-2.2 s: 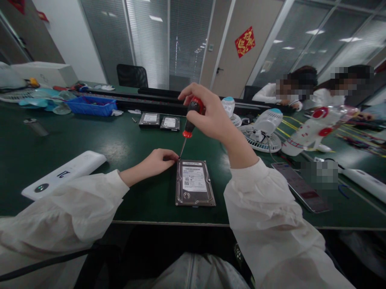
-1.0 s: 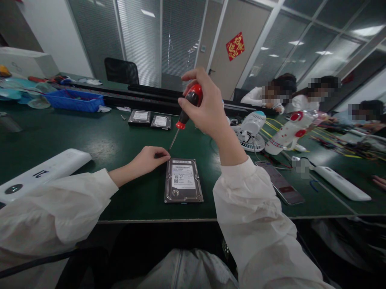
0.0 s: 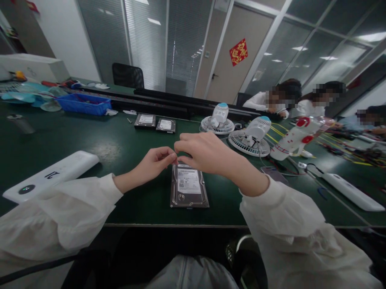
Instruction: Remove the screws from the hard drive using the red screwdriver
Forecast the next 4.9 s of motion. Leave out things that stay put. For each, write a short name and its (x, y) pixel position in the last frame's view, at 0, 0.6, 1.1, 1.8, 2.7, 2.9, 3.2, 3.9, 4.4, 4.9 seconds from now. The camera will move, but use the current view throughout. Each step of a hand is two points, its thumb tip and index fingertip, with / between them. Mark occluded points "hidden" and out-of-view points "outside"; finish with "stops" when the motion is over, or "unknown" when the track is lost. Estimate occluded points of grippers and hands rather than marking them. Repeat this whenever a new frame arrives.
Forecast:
red and black screwdriver: (210, 157) (217, 186) (217, 186) (243, 145) (226, 141) (227, 134) (188, 145) (165, 147) (181, 146) (182, 142)
left hand: (179, 155)/(176, 163) (179, 156)/(175, 164) (175, 154)/(179, 160) (172, 163)/(171, 166) (174, 187)/(170, 180) (173, 187)/(170, 179) (172, 185)/(170, 180) stops
right hand: (180, 156)/(180, 155) (179, 156)/(178, 156) (214, 150)/(214, 151) (233, 130)/(235, 125) (228, 126)/(237, 118) (241, 116)/(249, 109) (213, 124)/(221, 102) (195, 130)/(202, 104) (179, 126)/(183, 106) (170, 118)/(180, 119)

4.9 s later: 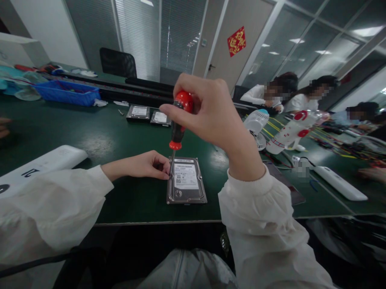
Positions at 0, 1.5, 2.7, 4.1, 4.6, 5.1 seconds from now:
right hand: (165, 107)/(176, 108) (171, 114)/(175, 100) (172, 116)/(167, 108) (172, 115)/(165, 111) (176, 115)/(164, 113) (174, 111)/(162, 106)

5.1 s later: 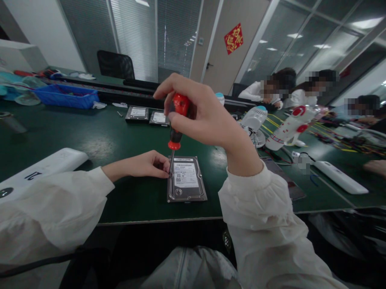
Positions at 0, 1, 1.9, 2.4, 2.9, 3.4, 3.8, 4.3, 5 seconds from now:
right hand: (170, 111)/(159, 106) (169, 113)/(164, 111) (169, 114)/(163, 107) (176, 116)/(164, 109) (173, 117)/(163, 108) (175, 120)/(164, 111) (175, 119)/(164, 112) (170, 118)/(167, 113) (171, 120)/(168, 116)

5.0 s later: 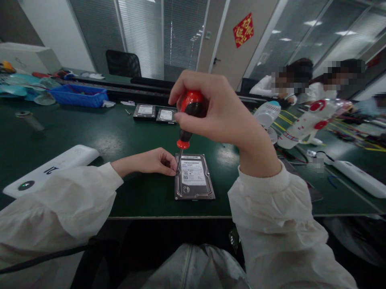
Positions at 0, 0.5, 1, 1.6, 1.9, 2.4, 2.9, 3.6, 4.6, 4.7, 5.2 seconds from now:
right hand: (180, 117)/(177, 112) (187, 119)/(175, 112) (184, 118)/(174, 111) (177, 116)/(173, 110) (179, 116)/(173, 108) (178, 114)/(172, 110) (178, 109)/(176, 111) (180, 109)/(174, 109) (179, 112)/(175, 107) (178, 111)/(176, 107) (186, 115)/(176, 107)

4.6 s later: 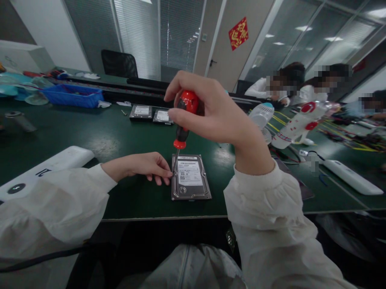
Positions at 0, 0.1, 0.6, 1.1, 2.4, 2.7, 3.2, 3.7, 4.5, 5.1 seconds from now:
red and black screwdriver: (182, 130) (183, 130) (186, 132) (186, 134) (186, 131) (187, 133) (188, 132) stops
right hand: (174, 112)/(171, 108) (173, 112)/(171, 108) (181, 115)/(171, 108) (174, 112)/(170, 106) (177, 110)/(176, 113) (178, 111)/(174, 110) (178, 110)/(180, 109) (180, 112)/(181, 101) (185, 114)/(181, 103) (183, 116)/(179, 104)

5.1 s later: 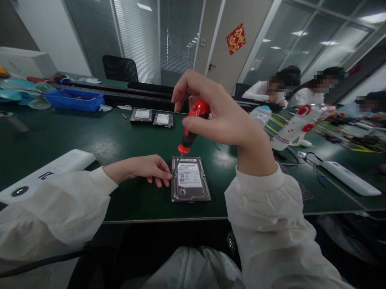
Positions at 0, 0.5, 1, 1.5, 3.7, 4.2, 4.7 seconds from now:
red and black screwdriver: (189, 136) (187, 136) (190, 135) (248, 119) (223, 178) stops
left hand: (177, 180)/(170, 182) (178, 180)/(170, 182) (178, 180)/(170, 182) (177, 179)/(170, 181) (216, 147)/(214, 147) (222, 147)/(219, 146) (202, 150)/(200, 152)
right hand: (182, 120)/(178, 109) (183, 123)/(177, 110) (185, 121)/(180, 114) (261, 105)/(256, 98) unknown

